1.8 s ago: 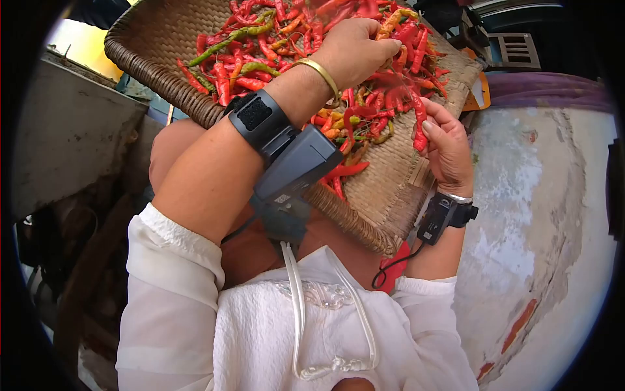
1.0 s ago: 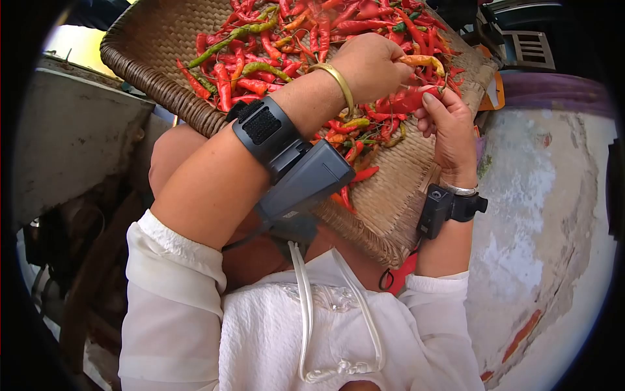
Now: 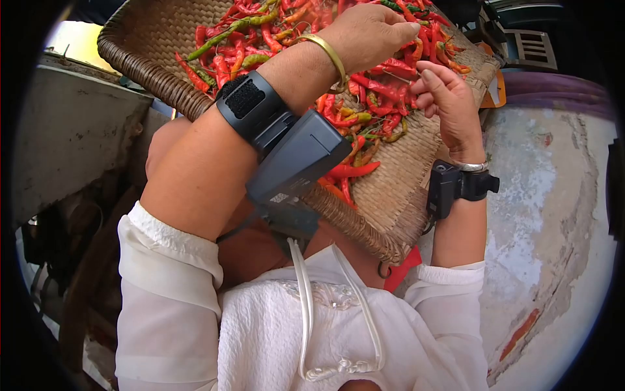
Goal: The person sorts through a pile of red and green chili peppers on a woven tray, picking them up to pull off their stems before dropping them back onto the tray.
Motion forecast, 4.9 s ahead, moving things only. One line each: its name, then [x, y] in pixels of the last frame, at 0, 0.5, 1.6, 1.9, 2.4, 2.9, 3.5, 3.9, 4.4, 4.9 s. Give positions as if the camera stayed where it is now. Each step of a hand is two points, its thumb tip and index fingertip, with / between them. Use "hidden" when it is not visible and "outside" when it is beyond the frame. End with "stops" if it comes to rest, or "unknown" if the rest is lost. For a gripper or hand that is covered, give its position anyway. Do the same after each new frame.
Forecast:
short orange chili: hidden hidden [380, 95] [411, 89] [436, 80] [426, 90] [430, 65] [361, 88] hidden hidden
left hand: [416, 31]/[403, 29] [347, 85]/[346, 87] [365, 65]/[354, 64] [366, 105]/[363, 102] [398, 115]/[384, 117] [346, 97]/[343, 88] [323, 105]/[326, 93] [304, 111]/[308, 100] [332, 86]/[349, 85] [411, 39]/[414, 38]
right hand: [425, 72]/[416, 67] [360, 128]/[359, 114] [377, 113]/[379, 114] [412, 92]/[408, 101] [446, 79]/[434, 77] [424, 96]/[416, 94] [445, 65]/[432, 59] [403, 70]/[394, 67] [405, 93]/[402, 89] [424, 61]/[415, 57]

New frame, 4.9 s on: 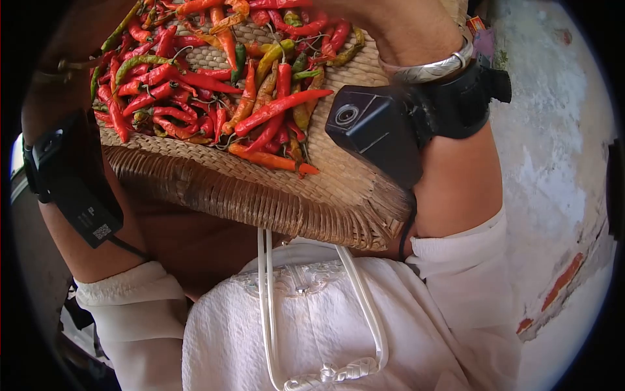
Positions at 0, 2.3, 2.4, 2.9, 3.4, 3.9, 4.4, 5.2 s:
bent red chili: hidden hidden hidden hidden [144, 55] [171, 78] [134, 34] outside
left hand: outside outside [200, 38]/[205, 17] [194, 42]/[194, 42] outside [229, 27]/[204, 33] outside unknown
right hand: outside [248, 39]/[262, 24] [257, 38]/[269, 24] [229, 41]/[231, 25] [185, 24]/[208, 31] outside unknown

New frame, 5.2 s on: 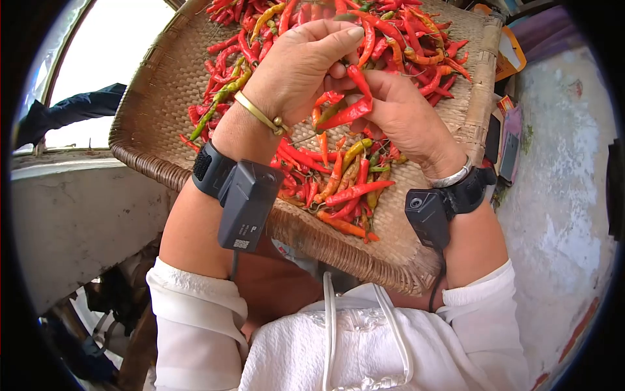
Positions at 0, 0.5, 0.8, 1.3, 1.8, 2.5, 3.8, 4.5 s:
bent red chili: [353, 108] [316, 38] outside hidden hidden hidden hidden hidden
curved light green chili: hidden [374, 40] [340, 57] [340, 57] [340, 57] [340, 57] [340, 57] hidden
orange-red chili: [308, 101] [308, 101] [308, 101] [315, 99] [324, 96] hidden hidden hidden
yellow-green chili: [354, 152] [354, 152] [354, 152] [354, 152] [354, 152] [354, 152] [355, 151] [385, 84]
slim orange chili: [323, 147] [323, 147] [323, 147] [323, 147] [323, 147] [326, 139] hidden [344, 131]
left hand: [355, 28]/[362, 36] outside outside [300, 113]/[297, 103] [302, 104]/[297, 101] [304, 121]/[320, 118] [324, 165]/[325, 151] [316, 118]/[310, 117]
right hand: [346, 96]/[330, 91] [404, 43]/[395, 35] [402, 54]/[389, 45] [372, 75]/[361, 72] [357, 107]/[356, 97] [356, 138]/[354, 121] [378, 137]/[376, 133] [416, 79]/[419, 74]

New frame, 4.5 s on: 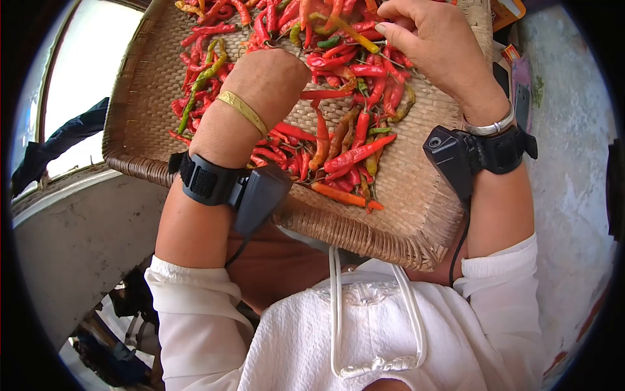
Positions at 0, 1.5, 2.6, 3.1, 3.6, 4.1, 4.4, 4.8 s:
yellow-green chili: [353, 34] [349, 55] stops
long smooth red chili: [358, 154] [358, 154] [358, 154] [358, 154] [358, 154] [358, 154] [358, 154] [345, 139]
tapered red chili: [361, 128] [361, 128] [364, 134] [359, 102] [351, 97] [356, 60] [308, 40] hidden
left hand: [293, 86]/[286, 86] [283, 111]/[282, 100] outside [349, 96]/[351, 71] [357, 103]/[341, 102] [344, 58]/[353, 40] [310, 19]/[314, 31] [272, 53]/[254, 52]
right hand: [390, 22]/[394, 18] [369, 61]/[380, 50] [379, 109]/[372, 106] [362, 69]/[362, 71] [359, 30]/[359, 39] [362, 22]/[358, 38] [361, 25]/[360, 25] [367, 136]/[365, 126]

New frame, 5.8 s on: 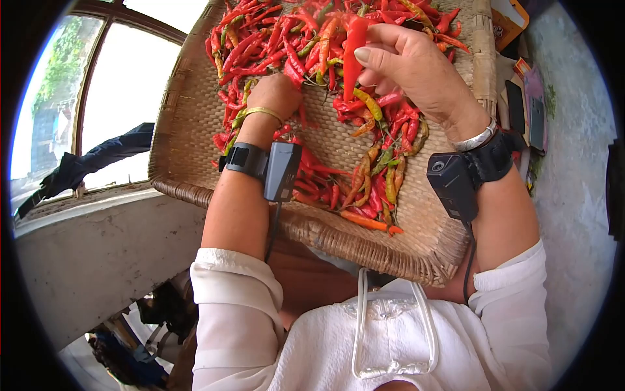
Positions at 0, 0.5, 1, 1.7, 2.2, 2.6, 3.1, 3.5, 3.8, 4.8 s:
long smooth red chili: [353, 57] [331, 57] stops
plump orange-red chili: hidden hidden hidden hidden [285, 79] [282, 67] [367, 57] hidden hidden hidden
small yellow-orange chili: hidden hidden hidden hidden hidden [263, 45] [280, 40] hidden hidden [294, 35]
left hand: [294, 96]/[287, 94] [276, 83]/[274, 87] [292, 93]/[290, 81] [295, 91]/[274, 87] [292, 98]/[286, 96] [283, 63]/[283, 66] [300, 51]/[313, 54] [343, 96]/[343, 84] [340, 106]/[341, 96] [301, 45]/[301, 42]
right hand: [356, 54]/[349, 44] [361, 42]/[356, 41] [351, 51]/[347, 54] [353, 63]/[351, 64] [351, 71]/[350, 76] [346, 76]/[349, 79] [360, 49]/[362, 61] [412, 88]/[414, 73] [399, 101]/[406, 91] [397, 108]/[392, 105]

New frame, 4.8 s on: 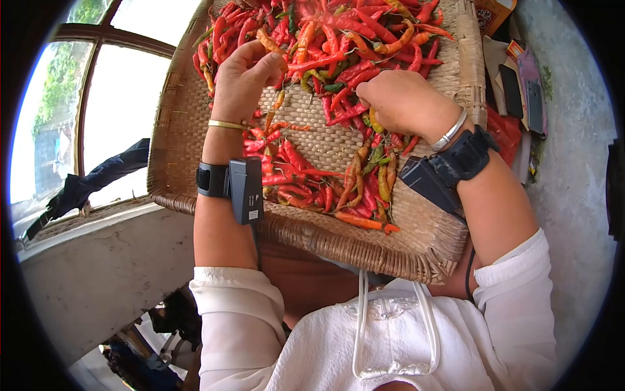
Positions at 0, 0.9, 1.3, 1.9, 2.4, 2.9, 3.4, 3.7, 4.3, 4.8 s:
long red chili with stem: [347, 114] [326, 111] hidden hidden hidden hidden hidden hidden hidden hidden
thin orange-red chili: hidden hidden hidden hidden hidden [351, 128] [356, 130] [372, 132] [353, 127] [356, 124]
left hand: [277, 53]/[278, 50] [296, 131]/[293, 129] [228, 84]/[219, 73] [246, 100]/[243, 98] [287, 93]/[287, 69] [340, 124]/[335, 102] [348, 142]/[340, 146] [347, 148]/[343, 147] [332, 110]/[332, 106] [286, 95]/[281, 64]
right hand: [382, 104]/[376, 102] [352, 51]/[347, 34] [354, 93]/[360, 81] [375, 124]/[373, 121] [352, 117]/[347, 117] [352, 122]/[340, 120] [359, 125]/[344, 118] [374, 116]/[360, 102] [373, 127]/[366, 121] [370, 108]/[365, 93]

